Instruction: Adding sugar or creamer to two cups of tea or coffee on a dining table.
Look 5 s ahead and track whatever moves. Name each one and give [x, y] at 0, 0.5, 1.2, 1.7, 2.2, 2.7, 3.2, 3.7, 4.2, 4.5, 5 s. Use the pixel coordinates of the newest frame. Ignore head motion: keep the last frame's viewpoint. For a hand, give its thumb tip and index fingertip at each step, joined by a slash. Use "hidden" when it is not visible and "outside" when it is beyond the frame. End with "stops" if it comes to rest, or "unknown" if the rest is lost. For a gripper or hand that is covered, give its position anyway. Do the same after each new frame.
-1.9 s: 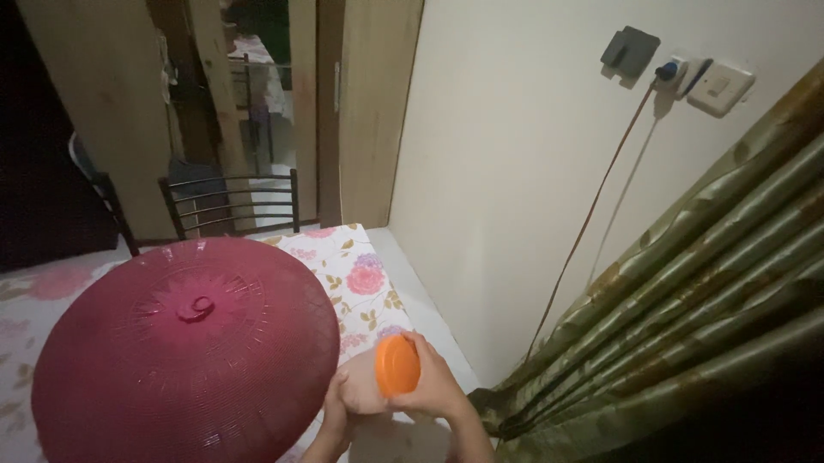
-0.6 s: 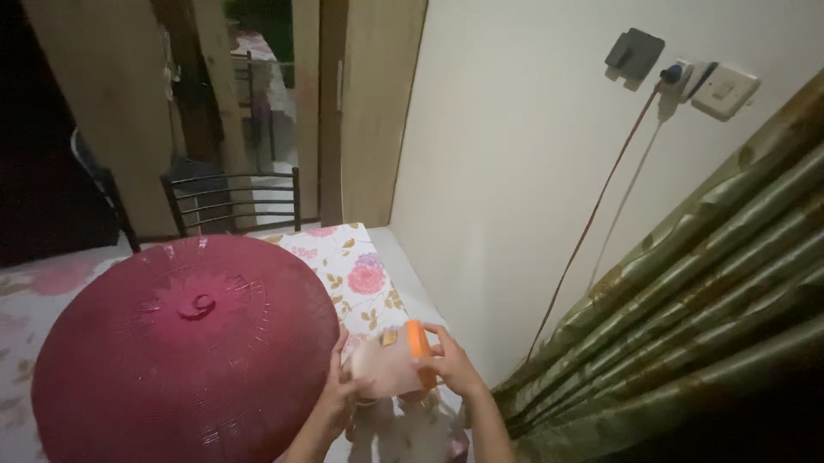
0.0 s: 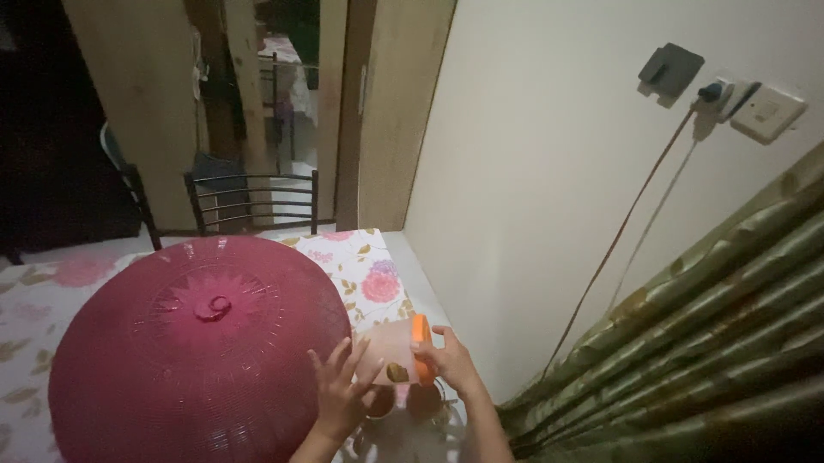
plastic jar with orange lid: [394, 352] [406, 336] stops
left hand: [378, 380]/[383, 358] [376, 385]/[372, 354] [372, 384]/[368, 365] [389, 388]/[386, 361] [393, 389]/[394, 365] [392, 390]/[391, 373] [392, 390]/[390, 372] [389, 388]/[389, 375] [391, 382]/[391, 369] [390, 382]/[390, 364] [385, 373]/[384, 350]
right hand: [417, 345]/[433, 330] [384, 333]/[427, 324] [387, 347]/[422, 314] [433, 374]/[461, 371] [441, 381]/[437, 379] [431, 387]/[430, 380] [441, 380]/[436, 379] [439, 380]/[433, 382] stops

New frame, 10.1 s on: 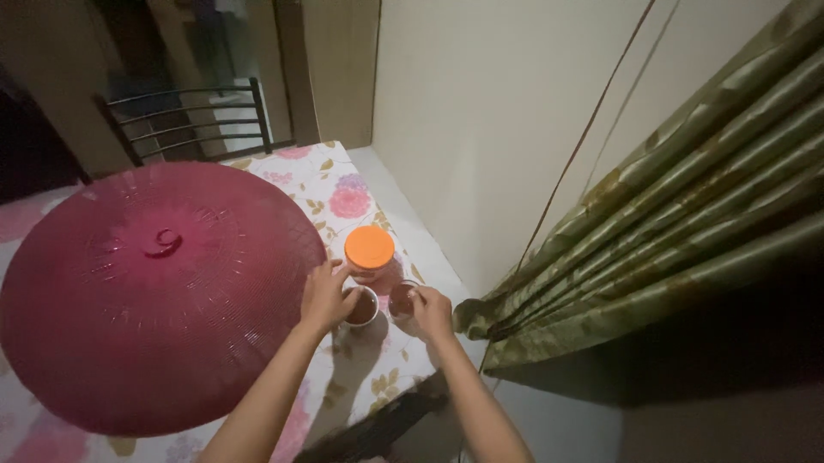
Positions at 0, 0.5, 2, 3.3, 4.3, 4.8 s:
left hand: [358, 292]/[355, 276] [359, 296]/[355, 285] [359, 298]/[356, 287] [361, 302]/[358, 287] stops

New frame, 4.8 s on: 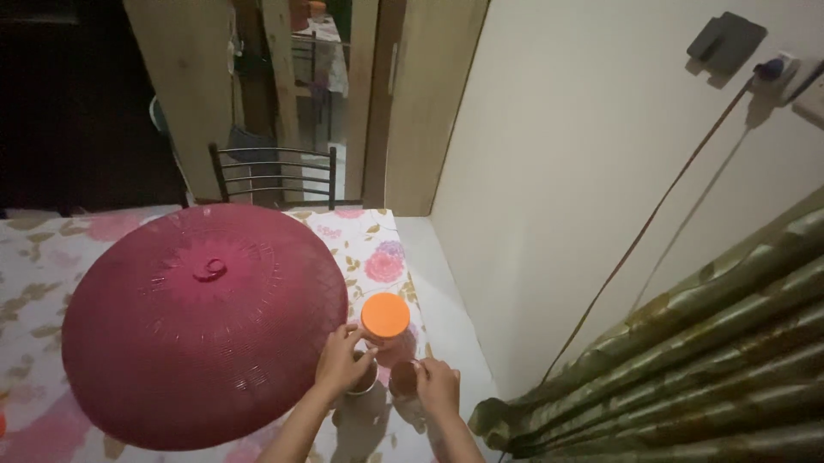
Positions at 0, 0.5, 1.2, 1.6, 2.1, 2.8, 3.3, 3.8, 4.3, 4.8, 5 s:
left hand: [374, 353]/[370, 346] [368, 349]/[367, 340] [370, 352]/[367, 341] [369, 350]/[365, 340] [363, 350]/[362, 337] [365, 353]/[364, 339] [365, 352]/[365, 337] [365, 354]/[366, 339] [363, 357]/[364, 341] stops
right hand: [418, 367]/[416, 373] [415, 368]/[415, 368] [420, 371]/[422, 367] [420, 372]/[422, 369] [415, 370]/[415, 377] [418, 372]/[414, 378] [419, 367]/[417, 372] [418, 368]/[415, 373] [416, 366]/[415, 371] [419, 359]/[416, 364] [412, 355]/[405, 359]

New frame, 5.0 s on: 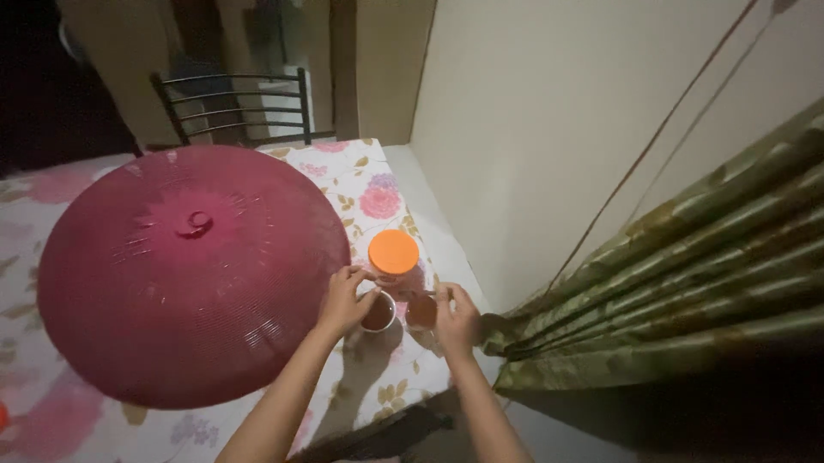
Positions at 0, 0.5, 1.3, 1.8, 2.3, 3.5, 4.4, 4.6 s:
small metal spoon: [433, 296] [387, 296] [390, 298] [388, 300] [389, 299] [385, 301] [383, 305] [388, 297]
left hand: [377, 293]/[375, 281] [362, 290]/[360, 276] stops
right hand: [438, 287]/[431, 292] [387, 292]/[388, 292] [390, 295]/[389, 296] stops

